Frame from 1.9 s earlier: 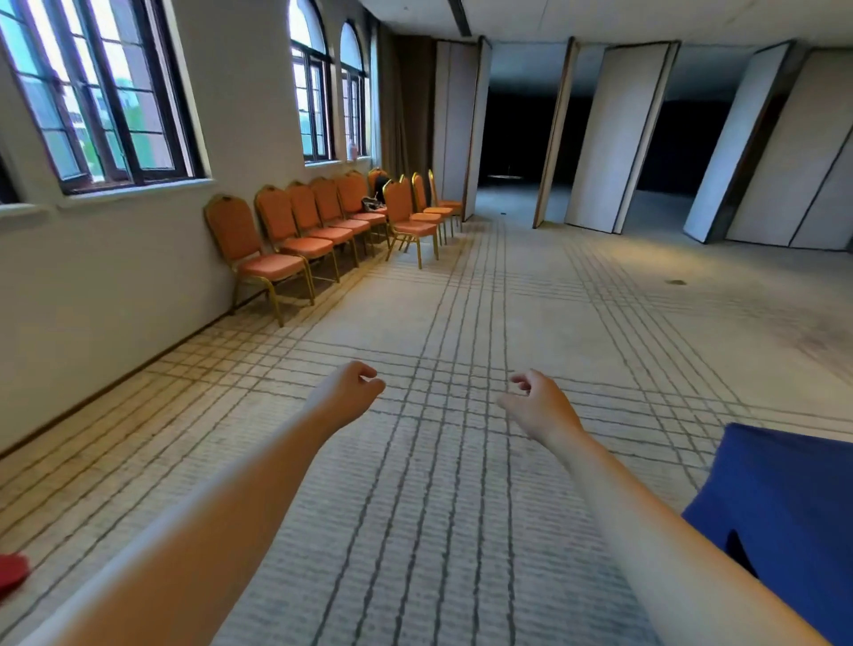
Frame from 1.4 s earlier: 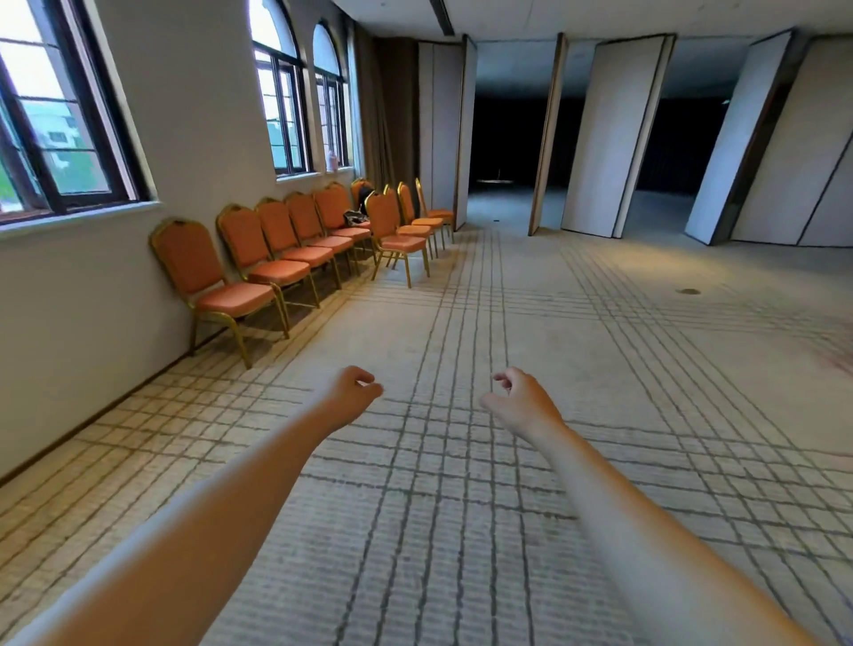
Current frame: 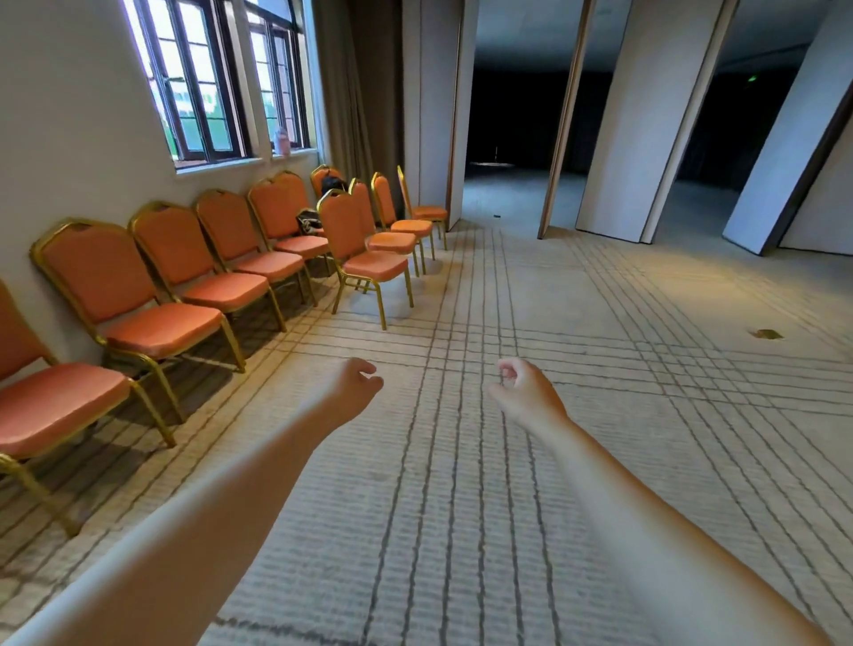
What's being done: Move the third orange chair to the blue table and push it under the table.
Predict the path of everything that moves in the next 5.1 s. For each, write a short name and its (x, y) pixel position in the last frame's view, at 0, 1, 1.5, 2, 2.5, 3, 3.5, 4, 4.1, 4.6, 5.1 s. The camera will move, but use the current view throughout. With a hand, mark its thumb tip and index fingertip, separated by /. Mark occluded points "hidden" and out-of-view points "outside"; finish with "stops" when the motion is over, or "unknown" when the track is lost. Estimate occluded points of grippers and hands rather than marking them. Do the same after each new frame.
left hand: (381, 374)/(372, 367) (411, 227)/(406, 229) (413, 212)/(409, 215) (414, 203)/(410, 206) (407, 207)/(403, 211) (381, 214)/(378, 219) (369, 225)/(368, 230) (382, 239)/(383, 244) (384, 242)/(386, 247) (385, 261)/(387, 264) (385, 264)/(390, 271)
right hand: (485, 380)/(495, 361) (447, 225)/(453, 222) (444, 205)/(446, 203) (435, 197)/(435, 195) (424, 196)/(422, 196) (394, 200)/(389, 201) (368, 211)/(362, 214) (361, 227)/(355, 232) (361, 231)/(354, 236) (355, 252)/(347, 256) (352, 258)/(346, 262)

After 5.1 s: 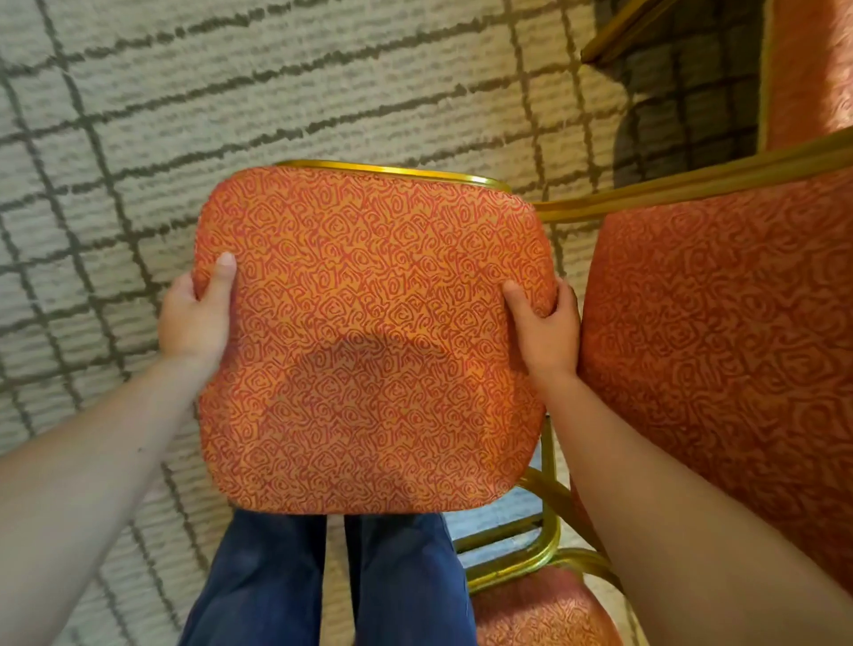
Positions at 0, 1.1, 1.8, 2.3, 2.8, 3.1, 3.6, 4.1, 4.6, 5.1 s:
orange chair with gold frame: (393, 340) (379, 345) outside hidden hidden hidden hidden hidden hidden hidden
left hand: (225, 250)/(229, 275) (190, 267)/(204, 293) unknown
right hand: (507, 287)/(540, 279) (500, 292)/(511, 306) unknown

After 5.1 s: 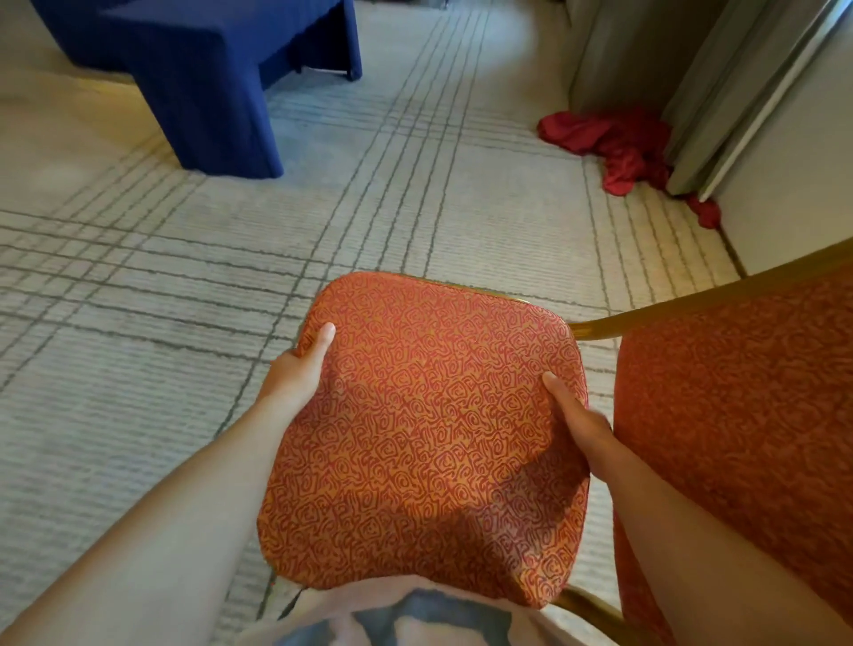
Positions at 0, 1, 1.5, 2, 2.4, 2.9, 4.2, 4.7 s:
orange chair with gold frame: (443, 433) (458, 122) (453, 74) (473, 34) (478, 11) outside outside outside
left hand: (327, 324)/(318, 364) (399, 67)/(390, 105) (411, 25)/(401, 54) outside/(428, 20) outside/(437, 2) outside outside outside
right hand: (545, 370)/(551, 397) (509, 77)/(512, 117) (495, 52)/(499, 78) (509, 12)/(511, 35) outside/(512, 14) outside outside outside

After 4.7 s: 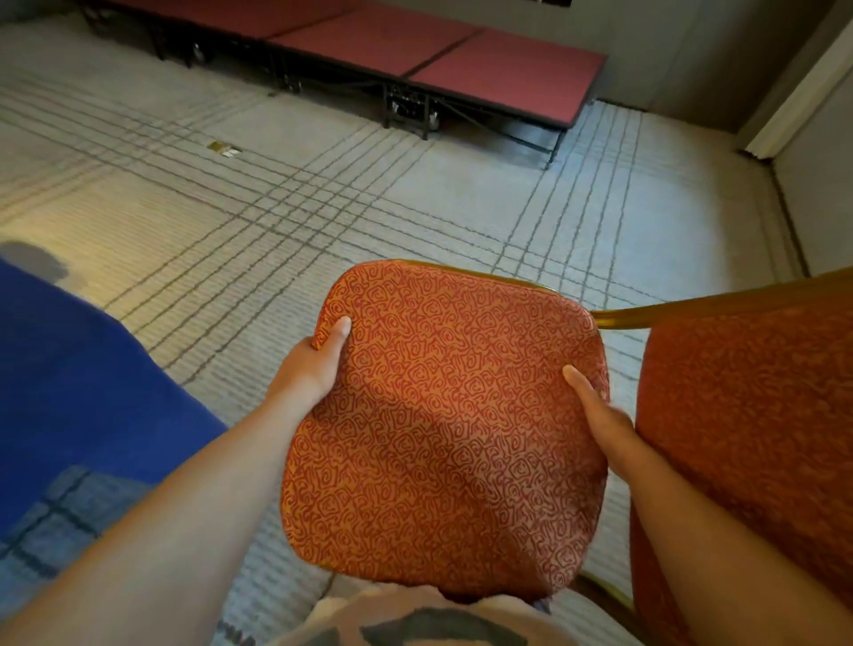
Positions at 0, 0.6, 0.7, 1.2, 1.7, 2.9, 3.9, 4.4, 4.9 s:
orange chair with gold frame: (460, 424) (369, 274) (347, 257) (231, 166) (143, 122) (31, 164) (76, 228) (86, 223) (86, 223)
left hand: (345, 316)/(334, 350) (263, 196)/(265, 236) (241, 183)/(244, 220) (104, 83)/(116, 138) (12, 53)/(25, 100) outside outside outside outside
right hand: (564, 364)/(570, 384) (415, 191)/(432, 233) (390, 174)/(408, 217) (255, 83)/(287, 132) (158, 57)/(187, 92) (31, 108)/(57, 125) (75, 179)/(96, 189) (72, 178)/(84, 175) (40, 124)/(32, 116)

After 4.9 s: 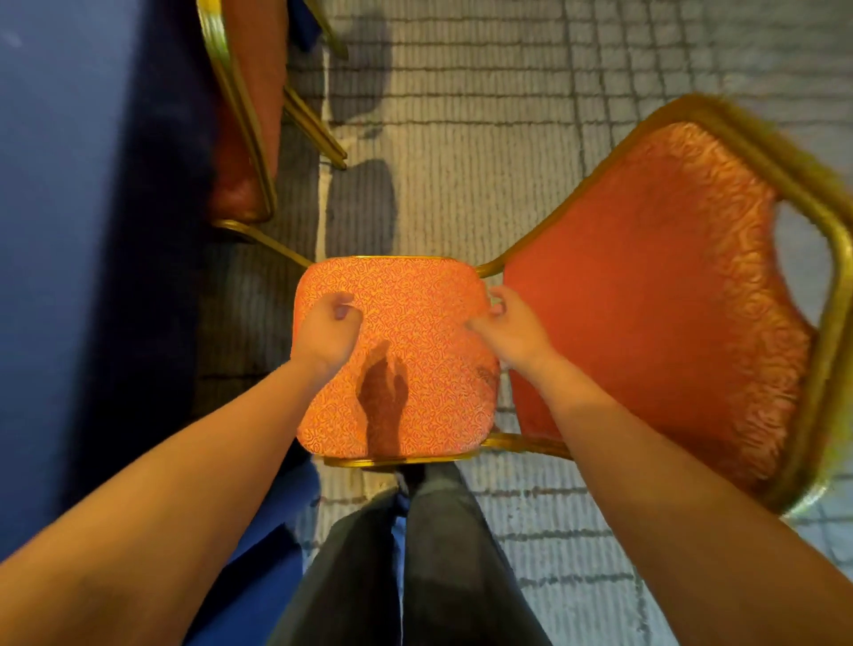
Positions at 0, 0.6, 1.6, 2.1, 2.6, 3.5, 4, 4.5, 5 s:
orange chair with gold frame: (411, 357) (411, 357) (411, 357) (411, 357) (411, 357) (415, 346) (409, 346) (365, 353) (302, 342)
left hand: (352, 310)/(352, 300) (432, 281)/(421, 265) (561, 389)/(524, 382) (544, 390)/(518, 397) (546, 395)/(541, 395) (539, 411)/(546, 417) (534, 410)/(546, 454) (495, 429)/(505, 473) (365, 416)/(386, 466)
right hand: (475, 329)/(480, 304) (557, 317)/(575, 259) (630, 296)/(579, 234) (580, 253)/(524, 216) (552, 250)/(515, 235) (528, 261)/(524, 252) (508, 266)/(516, 251) (469, 265)/(486, 252) (364, 253)/(390, 238)

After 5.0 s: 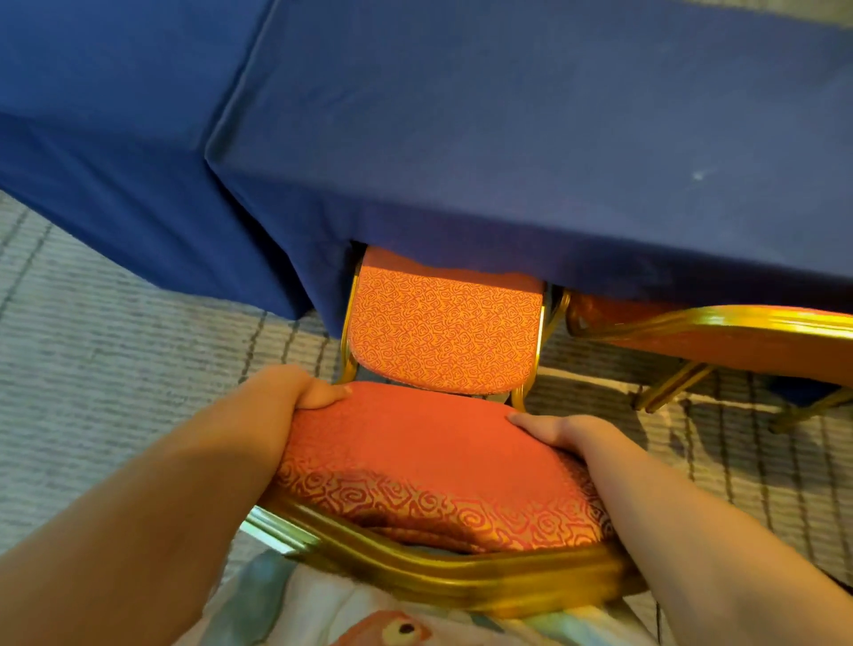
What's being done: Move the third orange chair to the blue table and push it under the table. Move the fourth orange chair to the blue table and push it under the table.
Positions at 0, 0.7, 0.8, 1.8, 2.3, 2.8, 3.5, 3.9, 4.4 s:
orange chair with gold frame: (443, 344) (465, 306) (465, 303) (476, 263) (420, 298) (420, 298) hidden hidden hidden
left hand: (356, 388)/(316, 398) (408, 259)/(375, 262) (407, 254)/(379, 250) (413, 193)/(393, 213) (268, 176)/(261, 156) outside outside outside outside
right hand: (506, 411)/(523, 439) (540, 286)/(547, 301) (538, 281)/(545, 296) (526, 216)/(546, 225) (383, 172)/(404, 146) outside outside outside outside

